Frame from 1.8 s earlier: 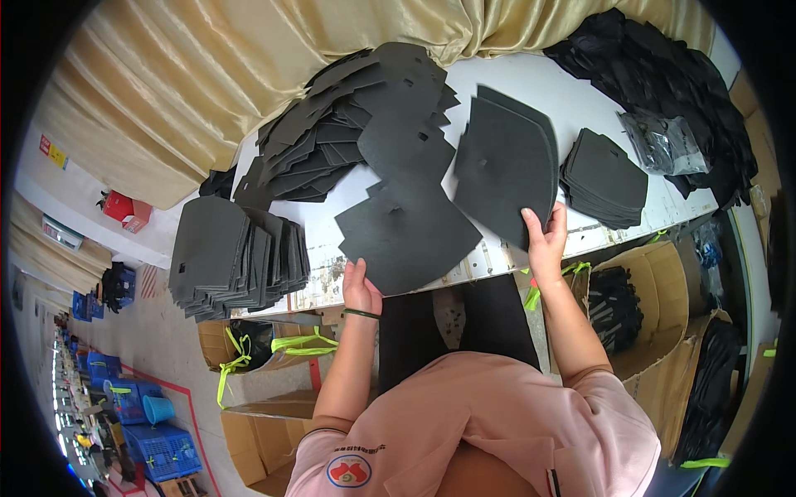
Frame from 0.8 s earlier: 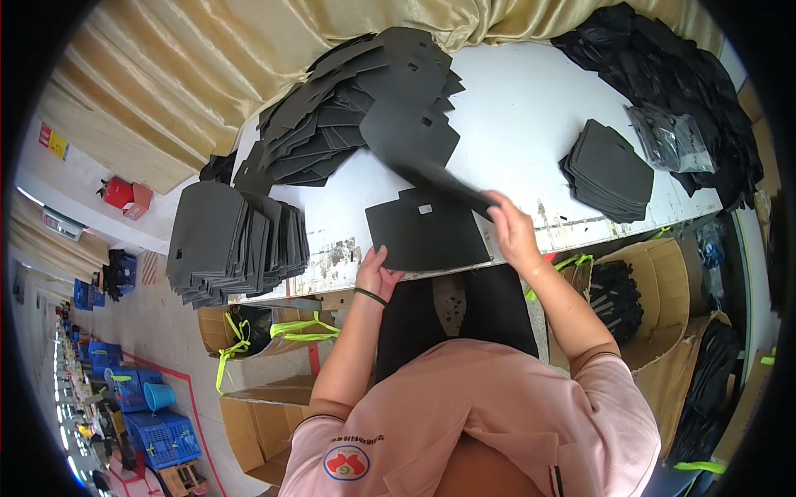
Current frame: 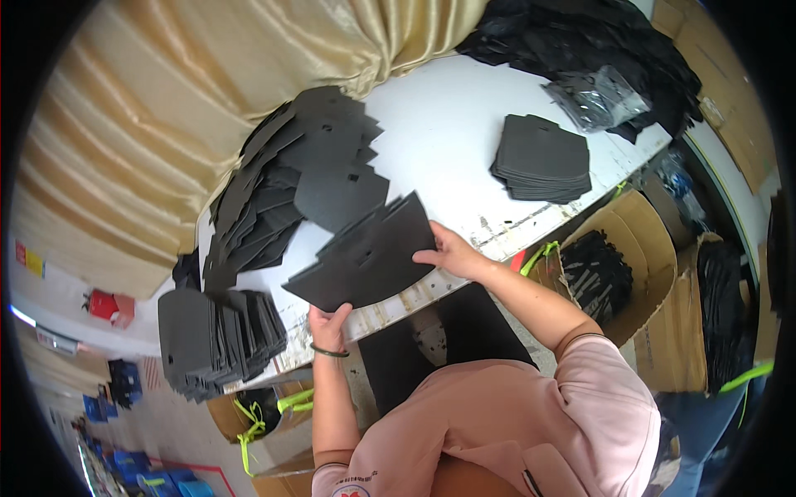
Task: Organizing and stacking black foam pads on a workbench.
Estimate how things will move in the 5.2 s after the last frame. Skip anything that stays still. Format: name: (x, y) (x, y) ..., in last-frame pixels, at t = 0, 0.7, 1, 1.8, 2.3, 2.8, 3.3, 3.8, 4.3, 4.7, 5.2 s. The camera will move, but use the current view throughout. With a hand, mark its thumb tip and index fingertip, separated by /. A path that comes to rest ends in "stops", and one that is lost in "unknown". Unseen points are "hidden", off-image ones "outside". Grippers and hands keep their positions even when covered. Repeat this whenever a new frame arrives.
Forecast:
small bunch of black foam pads: (364, 258) (394, 240) (510, 112) (540, 145) stops
bunch of black foam pads: (338, 180) (338, 180) (338, 180) (340, 190) (329, 162) (335, 138) (333, 141) (340, 139) (335, 139) (355, 159) (406, 253)
left hand: (353, 305)/(330, 279) (358, 278)/(349, 257) (337, 277)/(336, 269) (251, 252)/(247, 254) (281, 227)/(290, 230) (307, 227)/(315, 228) (343, 194)/(337, 196) (339, 188)/(341, 198) (337, 181)/(336, 182) (339, 201)/(334, 195) (355, 295)/(358, 283)
right hand: (418, 259)/(414, 227) (421, 284)/(415, 249) (547, 157)/(534, 125) (382, 179)/(394, 158) (386, 166)/(379, 162) (359, 125)/(374, 126) (344, 127)/(358, 132) (350, 119)/(358, 127) (345, 118)/(346, 123) (375, 140)/(372, 143) (438, 244)/(437, 240)

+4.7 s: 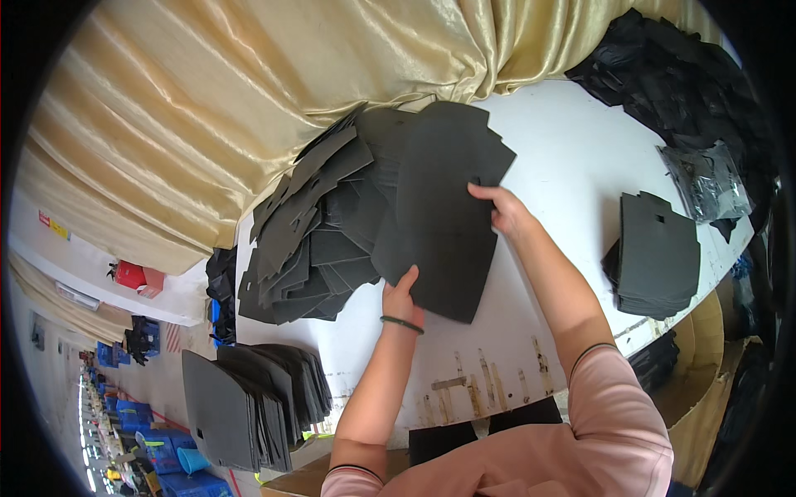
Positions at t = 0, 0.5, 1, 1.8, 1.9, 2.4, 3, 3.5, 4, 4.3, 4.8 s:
bunch of black foam pads: (445, 214) (486, 347) (476, 355) (491, 347) (498, 344) (475, 348) (473, 353) (479, 365) (482, 378) (482, 381) (495, 354)
left hand: (417, 268)/(410, 253) (419, 388)/(423, 367) (403, 383)/(393, 380) (449, 310)/(426, 281) (401, 332)/(380, 317) (441, 375)/(422, 353) (447, 415)/(386, 367) (450, 418)/(418, 364) (454, 410)/(425, 356) (460, 416)/(432, 359) (457, 408)/(429, 350)
right hand: (473, 189)/(466, 188) (528, 356)/(524, 339) (541, 386)/(535, 393) (543, 388)/(542, 391) (573, 350)/(569, 347) (500, 324)/(516, 275) (537, 369)/(571, 282) (530, 396)/(554, 316) (546, 377)/(549, 349) (505, 383)/(492, 364) (570, 327)/(561, 307)

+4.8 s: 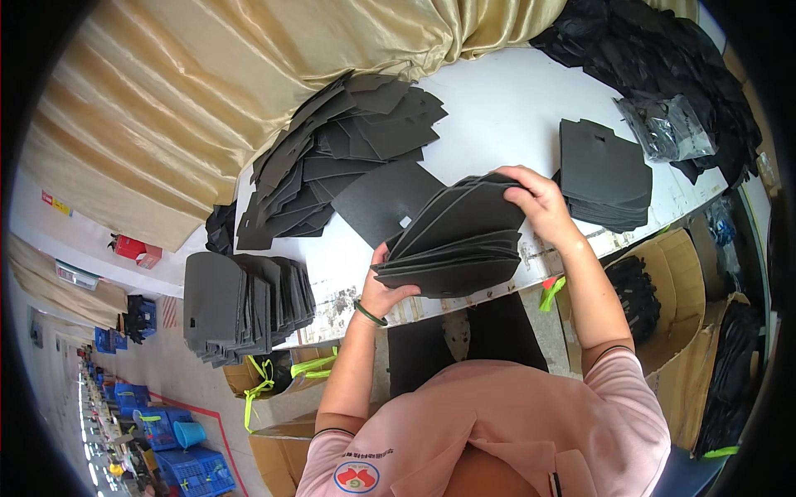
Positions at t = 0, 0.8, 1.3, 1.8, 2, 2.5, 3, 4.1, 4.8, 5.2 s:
bunch of black foam pads: (453, 239) (450, 242) (443, 246) (450, 256) (437, 267) (512, 193) (607, 153) stops
black foam pad: (383, 201) (383, 201) (383, 201) (383, 201) (383, 201) (383, 201) (390, 204) (381, 150) (474, 147) (485, 166)
thick bunch of black foam pads: hidden hidden hidden hidden hidden hidden hidden (286, 178) (286, 178) (331, 152)
left hand: (424, 294)/(399, 244) (426, 293)/(409, 254) (427, 297)/(390, 250) (440, 299)/(415, 257) (430, 306)/(407, 262) (402, 275)/(371, 244) (374, 234)/(369, 235) (362, 254)/(370, 249) (344, 214)/(350, 212) (365, 166)/(366, 167)
right hand: (508, 199)/(497, 182) (524, 191)/(491, 185) (486, 260)/(478, 196) (484, 272)/(460, 192) (475, 292)/(442, 231) (578, 216)/(558, 176) (601, 208)/(606, 172) (431, 162)/(426, 170) (510, 162)/(504, 171) (522, 181)/(517, 187)

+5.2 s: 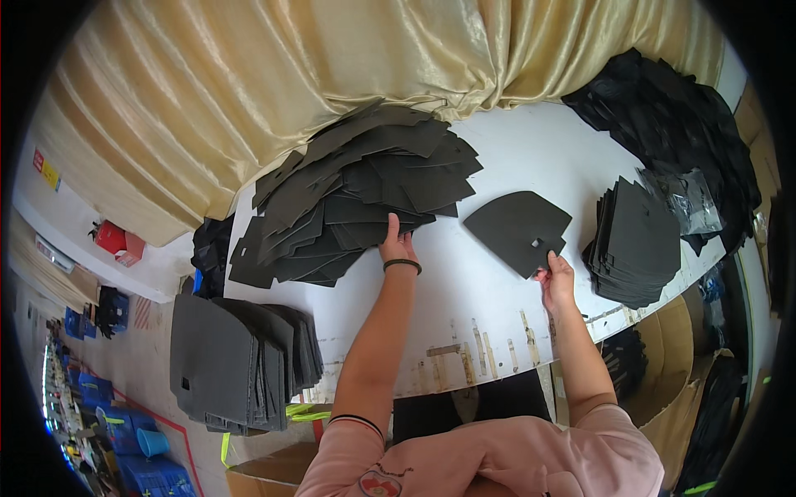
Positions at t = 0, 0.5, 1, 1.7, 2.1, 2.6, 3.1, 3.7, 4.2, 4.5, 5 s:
thick bunch of black foam pads: (379, 209) (407, 191) (460, 278) (477, 378) (480, 396) (469, 380) (454, 374) (500, 404) (514, 372) (529, 388) (540, 386)
left hand: (392, 215)/(389, 213) (394, 207)/(395, 216) (420, 307)/(415, 301) (382, 377)/(383, 358) (379, 377)/(365, 357) (378, 374)/(361, 356) (386, 368)/(362, 353) (414, 382)/(364, 356) (420, 366)/(367, 316) (427, 384)/(375, 322) (436, 381)/(402, 326)
right hand: (553, 253)/(546, 258) (550, 253)/(544, 258) (554, 274)/(550, 278) (527, 348)/(535, 342) (490, 353)/(513, 313) (513, 261)/(529, 244) (467, 264)/(475, 246) (521, 235)/(511, 231) (564, 256)/(529, 252) (563, 257)/(525, 254) (560, 260)/(524, 257)

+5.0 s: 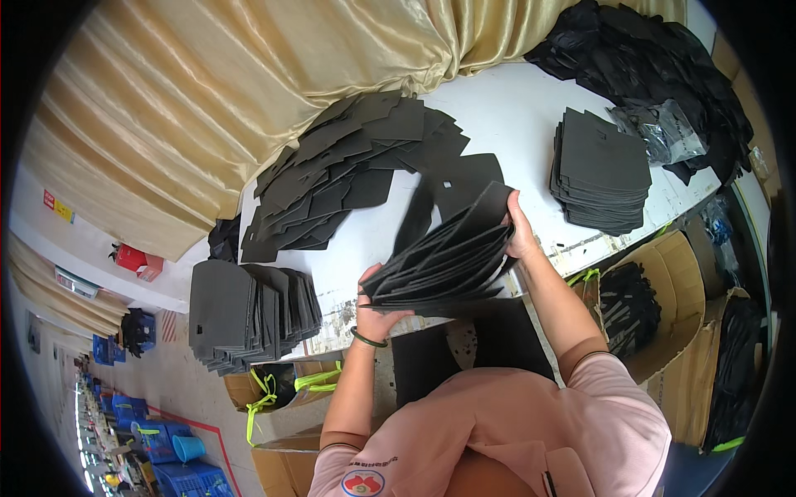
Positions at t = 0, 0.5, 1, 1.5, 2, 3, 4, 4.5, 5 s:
thick bunch of black foam pads: (442, 256) (426, 244) (434, 247) (431, 248) (430, 250) (429, 260) (430, 267) (432, 266) (432, 274)
left hand: (415, 316)/(377, 267) (403, 314)/(368, 269) (410, 310)/(369, 261) (410, 305)/(370, 265) (416, 308)/(381, 264) (371, 267)/(380, 251) (378, 287)/(376, 264) (385, 289)/(381, 268) (384, 281)/(376, 263)
right hand: (517, 192)/(486, 197) (523, 180)/(507, 170) (469, 251)/(462, 200) (473, 251)/(462, 202) (455, 280)/(406, 222) (458, 268)/(425, 233) (468, 274)/(432, 242) (470, 274)/(435, 241) (474, 270)/(439, 236)

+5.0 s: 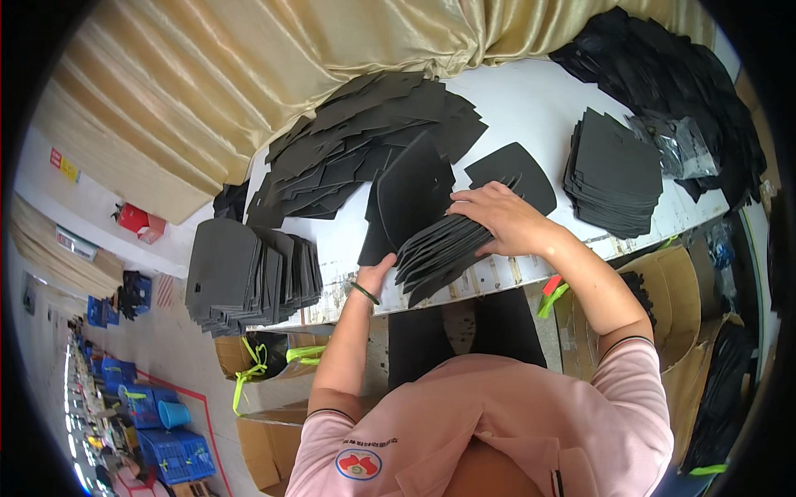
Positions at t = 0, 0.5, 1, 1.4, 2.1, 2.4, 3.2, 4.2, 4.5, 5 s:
thick bunch of black foam pads: (445, 250) (448, 245) (439, 246) (444, 240) (439, 235) (439, 237) (417, 239) (421, 231) (430, 235) (427, 244)
left hand: (392, 255)/(387, 236) (392, 222)/(382, 211) (404, 217)/(400, 212) (364, 193)/(354, 170) (404, 198)/(419, 202) (415, 199)/(423, 205) (391, 291)/(340, 221) (394, 281)/(363, 237) (408, 276)/(372, 224) (400, 267)/(362, 222)
right hand: (486, 251)/(457, 211) (485, 250)/(454, 217) (474, 248)/(437, 219) (481, 249)/(445, 214) (473, 246)/(443, 215) (469, 232)/(440, 210) (452, 245)/(414, 195) (444, 177)/(436, 140) (429, 209)/(421, 185) (452, 254)/(410, 192)

